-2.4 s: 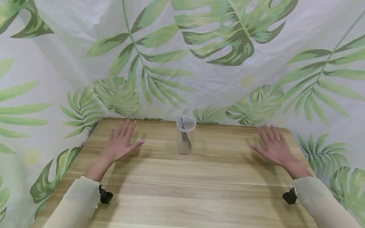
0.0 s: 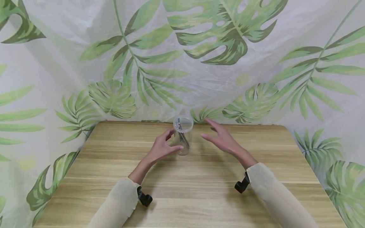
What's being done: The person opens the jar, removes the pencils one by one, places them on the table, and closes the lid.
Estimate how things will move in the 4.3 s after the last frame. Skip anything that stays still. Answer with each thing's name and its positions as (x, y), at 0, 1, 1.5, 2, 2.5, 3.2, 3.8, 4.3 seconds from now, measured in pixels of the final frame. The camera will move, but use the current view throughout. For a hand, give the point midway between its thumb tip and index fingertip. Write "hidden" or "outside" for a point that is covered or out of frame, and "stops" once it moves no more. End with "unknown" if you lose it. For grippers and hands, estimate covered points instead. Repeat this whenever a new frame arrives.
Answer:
right hand: (196, 125) (180, 122) stops

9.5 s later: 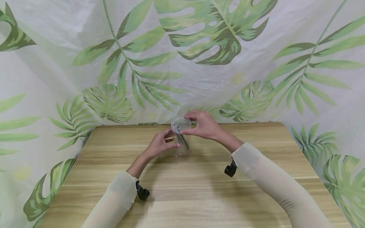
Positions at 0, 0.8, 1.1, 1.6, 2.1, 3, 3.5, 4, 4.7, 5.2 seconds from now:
clear round plastic lid: (181, 125) (181, 124) (181, 125) (182, 122) (192, 123) (203, 149) (197, 160) (192, 166) stops
right hand: (176, 125) (176, 124) (176, 124) (177, 122) (187, 122) (198, 148) (192, 158) (187, 164) (185, 167) (190, 153)

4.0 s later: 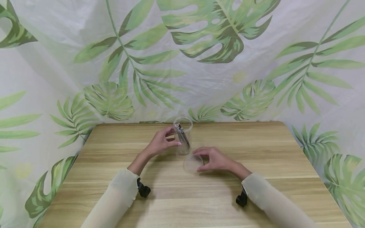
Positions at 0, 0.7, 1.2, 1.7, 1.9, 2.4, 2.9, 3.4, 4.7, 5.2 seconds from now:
right hand: (188, 162) (186, 165) (191, 152) (195, 132) (192, 128) (184, 121) (177, 121) (174, 123) (172, 124) (173, 120)

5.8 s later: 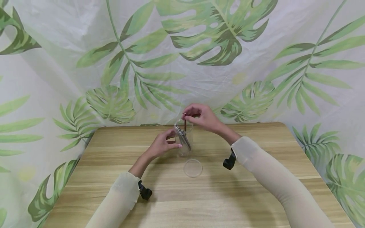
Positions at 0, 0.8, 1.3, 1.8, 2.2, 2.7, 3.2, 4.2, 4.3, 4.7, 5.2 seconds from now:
red pencil with eraser: (185, 129) (191, 118) (197, 109) (209, 106) (217, 116) (220, 132) (218, 149) (210, 165) (210, 166) (209, 168) (209, 169)
right hand: (177, 116) (187, 105) (196, 95) (208, 87) (212, 93) (213, 110) (209, 130) (201, 146) (200, 147) (198, 149) (198, 150)

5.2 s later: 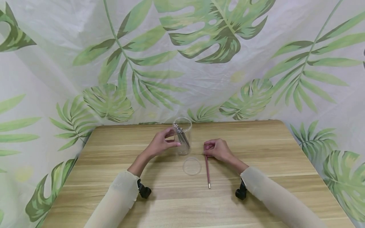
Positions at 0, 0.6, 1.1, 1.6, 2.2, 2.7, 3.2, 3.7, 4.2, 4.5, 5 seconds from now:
right hand: (196, 148) (196, 148) (196, 149) (197, 139) (193, 128) (185, 124) (177, 127) (175, 130) (175, 130) (175, 130) (174, 127)

